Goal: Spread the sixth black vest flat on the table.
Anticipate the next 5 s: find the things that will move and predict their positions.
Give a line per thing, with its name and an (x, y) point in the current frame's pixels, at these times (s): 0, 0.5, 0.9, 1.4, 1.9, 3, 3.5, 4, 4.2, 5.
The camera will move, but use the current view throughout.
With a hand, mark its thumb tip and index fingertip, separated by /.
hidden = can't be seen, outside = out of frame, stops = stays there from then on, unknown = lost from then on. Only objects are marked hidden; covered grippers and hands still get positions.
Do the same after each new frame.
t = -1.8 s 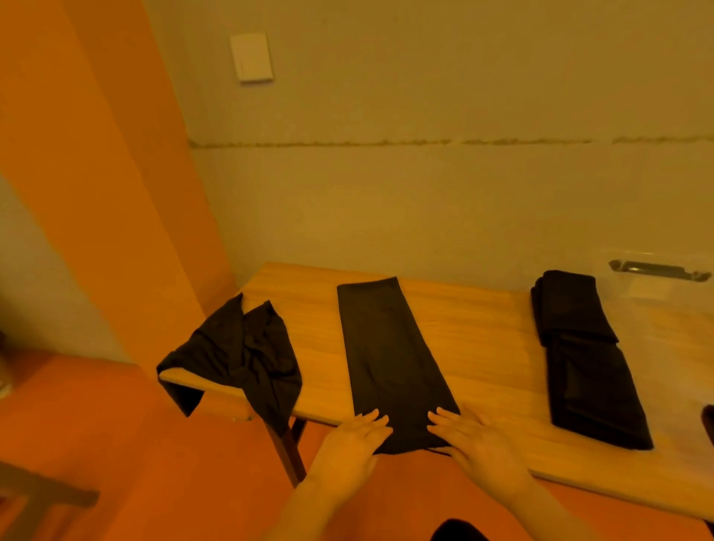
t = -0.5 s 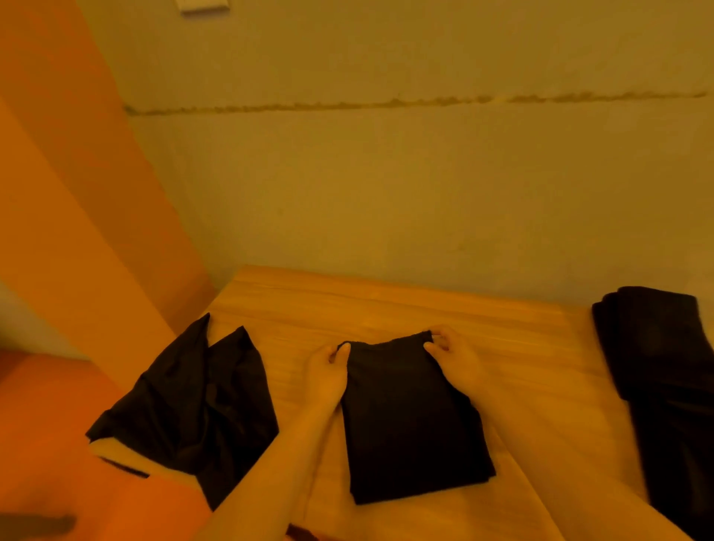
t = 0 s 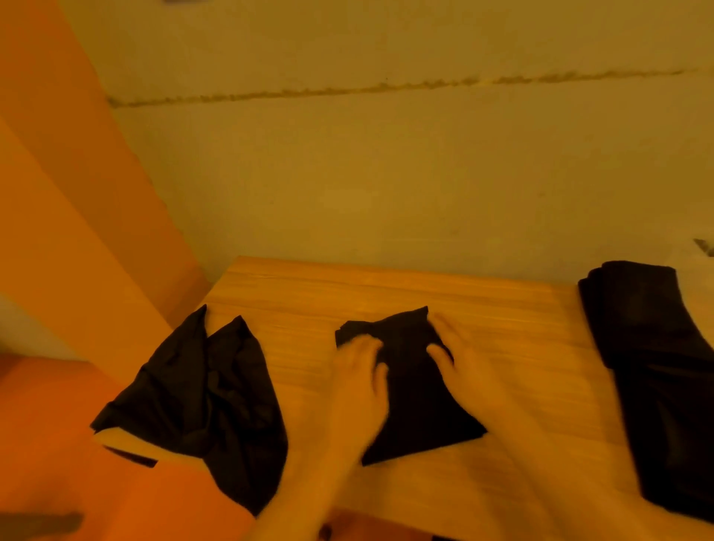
folded black vest: (411, 390) (410, 394) (403, 388) (400, 386) (398, 385) (410, 389) (411, 397) (400, 407) (393, 406) (389, 389)
left hand: (382, 359)/(379, 341) (401, 445)/(338, 392) (401, 466)/(341, 392) (389, 435)/(348, 439) (391, 430)/(350, 411) (374, 365)/(343, 336) (399, 358)/(401, 333) (443, 358)/(445, 356) (445, 351)/(448, 351) (427, 312)/(424, 313)
right hand: (424, 338)/(431, 309) (449, 407)/(483, 369) (439, 389)/(472, 359) (438, 370)/(444, 372) (439, 361)/(448, 356) (459, 367)/(465, 348) (464, 358)/(459, 353) (459, 353)/(465, 352) (435, 374)/(440, 364) (443, 372)/(449, 351)

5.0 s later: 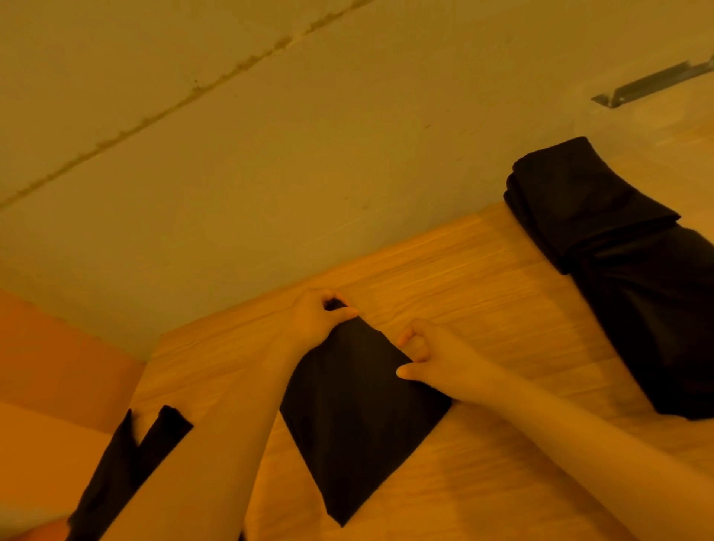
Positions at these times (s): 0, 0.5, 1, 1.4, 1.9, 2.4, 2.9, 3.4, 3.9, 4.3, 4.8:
folded black vest: (357, 407) (392, 412) (368, 399) (368, 399) (392, 421) (393, 402) (393, 403) (385, 409) (385, 408) (386, 403) (384, 417)
left hand: (357, 305)/(355, 307) (382, 343)/(358, 317) (377, 431)/(331, 382) outside/(363, 490) outside (296, 445)/(311, 444) (324, 464)/(291, 433) (297, 445)/(288, 436) (294, 442)/(301, 434) (307, 452)/(287, 421) (298, 476)/(298, 526)
right hand: (390, 367)/(391, 339) (386, 337)/(378, 307) (375, 390)/(362, 338) outside/(408, 443) outside/(440, 495) (395, 370)/(382, 371) (439, 401)/(437, 391) (401, 407)/(416, 360) (403, 395)/(412, 381) (412, 395)/(406, 371) (410, 428)/(410, 404)

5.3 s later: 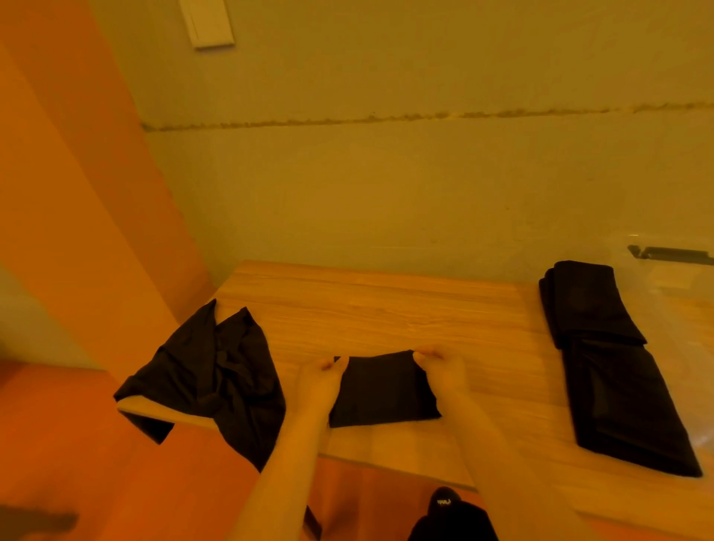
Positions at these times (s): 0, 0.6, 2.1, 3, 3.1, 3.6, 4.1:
folded black vest: (383, 389) (392, 393) (422, 361) (426, 398) (417, 390) (414, 402) (417, 407)
left hand: (346, 356)/(347, 372) (378, 372)/(381, 359) (404, 332)/(415, 334) (383, 372)/(351, 357) (392, 359)/(359, 344) (363, 385)/(358, 399) (372, 396)/(352, 384)
right hand: (413, 356)/(413, 352) (394, 355)/(391, 349) (432, 334)/(424, 324) (463, 412)/(472, 370) (425, 451)/(419, 386) (463, 440)/(452, 405) (454, 393)/(462, 390)

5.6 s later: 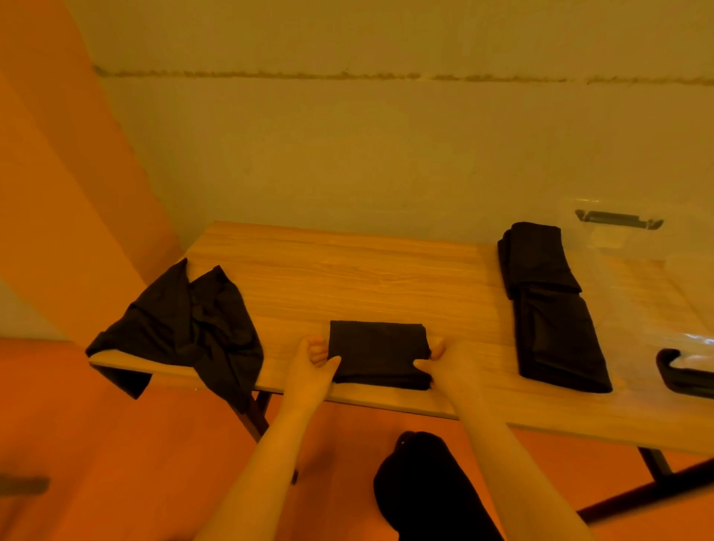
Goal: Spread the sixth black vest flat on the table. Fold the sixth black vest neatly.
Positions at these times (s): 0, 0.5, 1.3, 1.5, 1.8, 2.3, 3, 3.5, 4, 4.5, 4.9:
folded black vest: (379, 354) (382, 357) (555, 340) (551, 341) (544, 332) (544, 332) (544, 332) hidden hidden hidden hidden
black sleeveless vest: (190, 326) (190, 326) (190, 326) (190, 326) (190, 326) (190, 326) (190, 326) (190, 326) (190, 326) (221, 341) (217, 256)
left hand: (340, 355)/(326, 339) (349, 350)/(340, 370) (557, 285)/(538, 271) (532, 292)/(512, 279) (552, 340)/(532, 321) (578, 378)/(538, 337) (256, 352)/(228, 344) (247, 320)/(223, 314) (227, 308)/(199, 326) (167, 266)/(158, 264) (203, 182)/(210, 182)
right hand: (413, 359)/(425, 362) (395, 342)/(408, 325) (593, 369)/(592, 363) (587, 369)/(614, 362) (586, 352)/(568, 353) (573, 381)/(564, 374) (288, 343)/(293, 313) (225, 296)/(228, 288) (252, 285)/(258, 288) (204, 266)/(209, 269) (205, 170)/(197, 159)

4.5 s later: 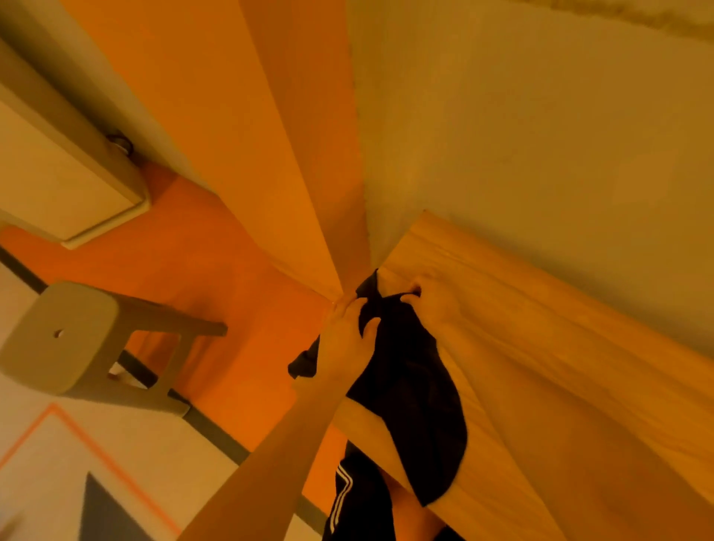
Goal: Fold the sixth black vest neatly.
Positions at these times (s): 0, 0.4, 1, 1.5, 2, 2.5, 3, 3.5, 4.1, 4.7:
black sleeveless vest: (396, 374) (435, 325) outside hidden hidden hidden hidden hidden hidden hidden
left hand: (376, 316)/(363, 295) (468, 251)/(475, 245) unknown
right hand: (405, 294)/(409, 298) (478, 232)/(480, 228) unknown

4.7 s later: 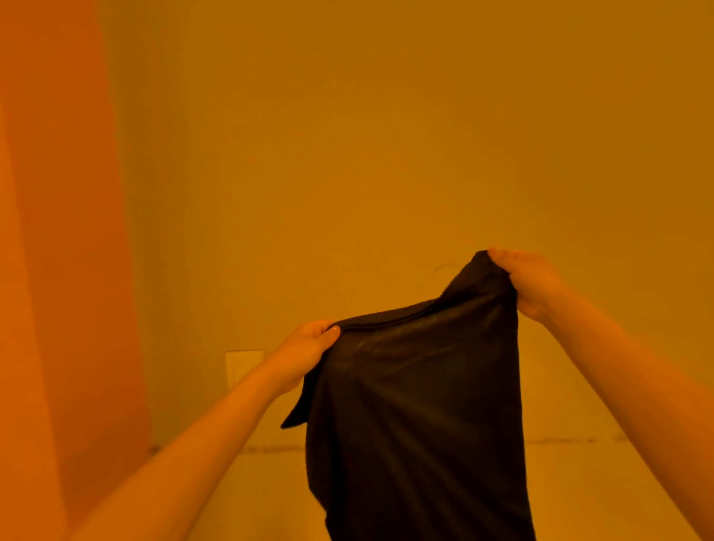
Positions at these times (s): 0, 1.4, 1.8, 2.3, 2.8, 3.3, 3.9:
black sleeveless vest: (418, 418) (401, 442) (409, 453) (408, 446) (426, 436) outside outside
left hand: (341, 327)/(355, 336) (278, 349)/(278, 356) (285, 342)/(282, 339) (286, 345)/(285, 346) (295, 327)/(297, 319) outside outside
right hand: (486, 249)/(483, 254) (525, 313)/(521, 318) (526, 328)/(527, 325) (527, 340)/(533, 341) (535, 317)/(533, 309) outside unknown

